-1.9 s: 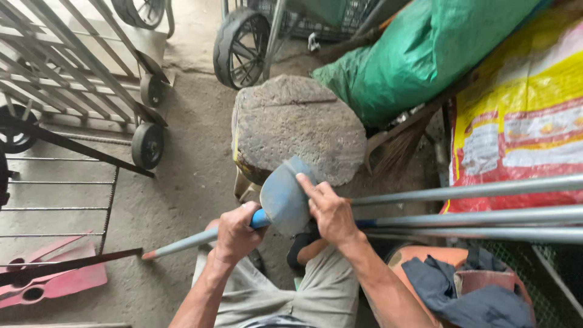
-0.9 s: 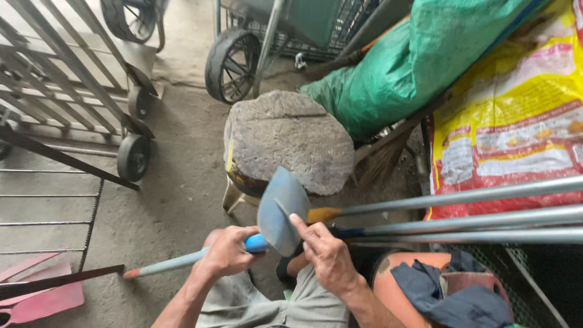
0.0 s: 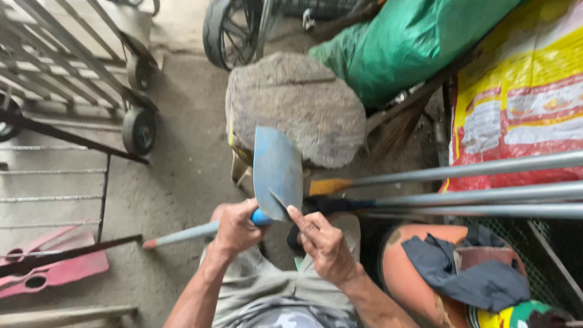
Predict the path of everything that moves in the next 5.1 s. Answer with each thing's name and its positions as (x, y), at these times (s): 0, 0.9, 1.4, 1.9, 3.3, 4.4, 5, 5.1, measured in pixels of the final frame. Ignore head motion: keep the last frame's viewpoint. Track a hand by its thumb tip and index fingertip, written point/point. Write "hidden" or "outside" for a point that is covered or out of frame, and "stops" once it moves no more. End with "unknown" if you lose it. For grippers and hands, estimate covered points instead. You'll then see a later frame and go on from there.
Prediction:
blue-handled scissors: (291, 215) (318, 225) (309, 211) (306, 234) (306, 243) (295, 252) (313, 233) (300, 244)
right hand: (309, 230)/(296, 206) (320, 235)/(315, 209) (310, 223)/(307, 192) (305, 237)/(298, 205) (308, 248)/(303, 215) (304, 264)/(293, 226) (316, 254)/(312, 219) (312, 264)/(302, 223)

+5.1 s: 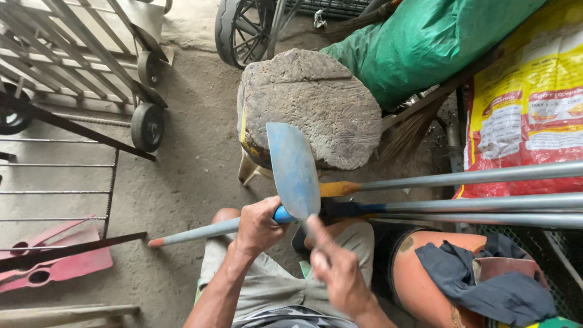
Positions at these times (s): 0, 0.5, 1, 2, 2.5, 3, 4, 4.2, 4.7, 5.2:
blue hoe with gray metal handle: (293, 171) (292, 172) (293, 169) (278, 158) (281, 155) (283, 152) (291, 185) (294, 190) (334, 182) (432, 190)
blue-handled scissors: (312, 237) (317, 224) (317, 234) (310, 188) (308, 182) (304, 186) (303, 178) (305, 181) (367, 220) (417, 250)
left hand: (290, 217)/(291, 204) (289, 217)/(292, 206) (290, 211)/(292, 200) (267, 200)/(268, 192) (269, 198)/(273, 184) (271, 200)/(278, 182) (279, 237)/(267, 220) (260, 255)/(259, 245) (265, 215)/(270, 222) (365, 233)/(364, 231)
right hand: (323, 257)/(314, 216) (323, 249)/(317, 211) (324, 247)/(316, 210) (324, 204)/(320, 167) (324, 201)/(316, 164) (322, 199)/(310, 166) (317, 214)/(309, 172) (321, 220)/(308, 177) (349, 220)/(352, 173) (411, 231)/(413, 229)

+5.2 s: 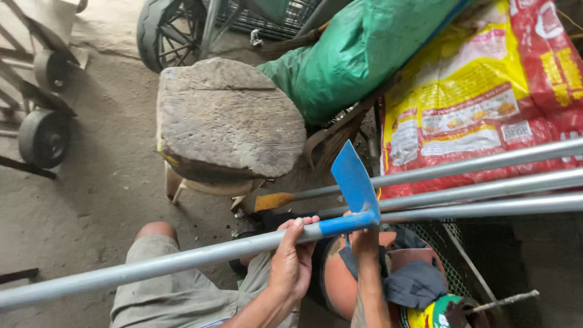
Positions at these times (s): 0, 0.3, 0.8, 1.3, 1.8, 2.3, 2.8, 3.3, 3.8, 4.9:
blue hoe with gray metal handle: (355, 184) (363, 188) (376, 187) (394, 191) (327, 170) (274, 132) (278, 127) (278, 119) (279, 129) (275, 132)
blue-handled scissors: (349, 241) (349, 246) (352, 245) (350, 247) (275, 229) (275, 189) (255, 167) (274, 155) (264, 177) (251, 178)
left hand: (297, 224)/(297, 223) (314, 229)/(311, 227) (331, 236)/(325, 229) (361, 233)/(354, 228) (298, 181)/(285, 177) (261, 133)/(258, 127) (252, 130)/(246, 121) (263, 134)/(259, 134) (262, 133)/(258, 133) (261, 127)/(258, 125)
right hand: (343, 224)/(345, 222) (356, 219)/(346, 228) (364, 216)/(355, 222) (362, 217)/(351, 217) (285, 212)/(282, 206) (277, 202)/(276, 171) (263, 189)/(258, 153) (275, 195)/(270, 153) (264, 203)/(257, 165) (278, 189)/(267, 160)

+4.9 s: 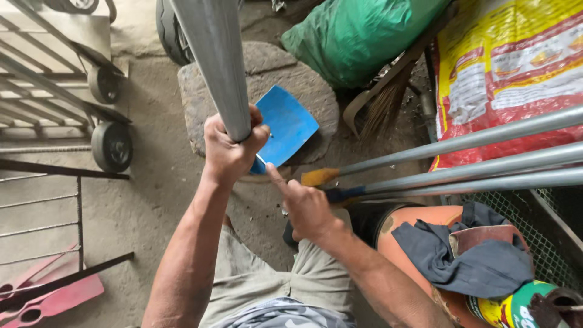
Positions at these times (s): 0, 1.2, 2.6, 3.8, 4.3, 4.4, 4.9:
blue-handled scissors: (271, 171) (314, 112) (292, 163) (270, 193) (280, 168) (278, 182) (278, 188)
right hand: (302, 179)/(286, 150) (316, 152)/(307, 114) (326, 172)/(307, 146) (290, 199)/(274, 168) (292, 184)/(278, 154) (290, 185)/(273, 151) (288, 190)/(275, 156)

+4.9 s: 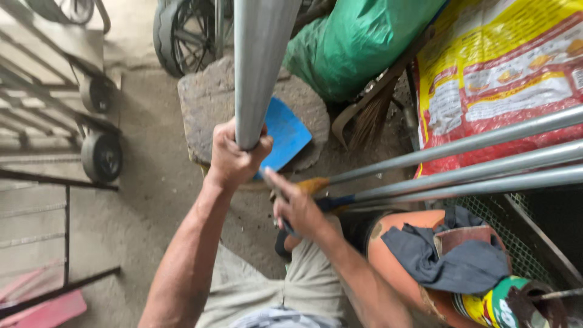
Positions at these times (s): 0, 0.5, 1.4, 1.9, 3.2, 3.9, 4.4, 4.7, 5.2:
blue hoe with gray metal handle: (282, 133) (268, 133) (260, 114) (267, 113) (266, 116) (285, 143) (259, 111) (247, 114) (227, 95)
blue-handled scissors: (280, 195) (308, 144) (293, 131) stops
reddish sandpaper piece: (465, 239) (465, 239) (465, 239) (521, 237) (374, 243) (372, 205) (244, 136) hidden hidden
dark gray cloth: (448, 259) (448, 259) (448, 259) (440, 242) (331, 196) (260, 209) stops
left hand: (268, 138)/(263, 137) (255, 129)/(249, 129) (253, 118)/(251, 118) (265, 132)/(249, 105) (262, 133)/(258, 113) (279, 101)/(258, 83) (235, 82)/(230, 66) (240, 78)/(225, 59) (249, 90)/(236, 58)
right hand: (284, 199)/(271, 166) (305, 147)/(309, 123) (438, 221)/(444, 221) (455, 230)/(462, 228) (352, 250)/(346, 243) (352, 216)/(366, 189) (250, 174)/(237, 150) (244, 178)/(230, 149) (256, 168)/(257, 163)

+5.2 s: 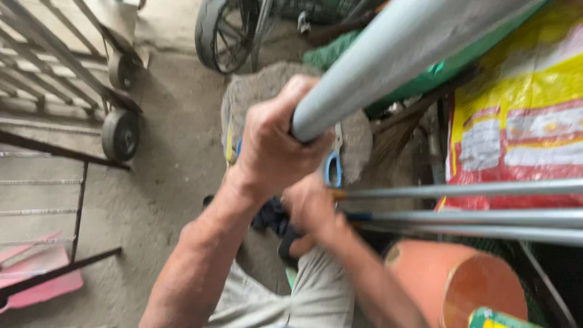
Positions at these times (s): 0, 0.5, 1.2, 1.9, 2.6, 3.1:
blue hoe with gray metal handle: (305, 123) (294, 168) (301, 128) (298, 133) (289, 144) (284, 156)
reddish sandpaper piece: hidden hidden (296, 133) (293, 133) (302, 126) (307, 124)
left hand: (328, 120)/(326, 87) (316, 116)/(313, 84) (277, 127)/(268, 128) (276, 132)/(269, 130) stops
right hand: (291, 183)/(292, 178) (299, 157)/(302, 124) (287, 160)/(287, 128) (287, 149)/(289, 119) (283, 167)/(286, 132) (288, 167)/(282, 132)

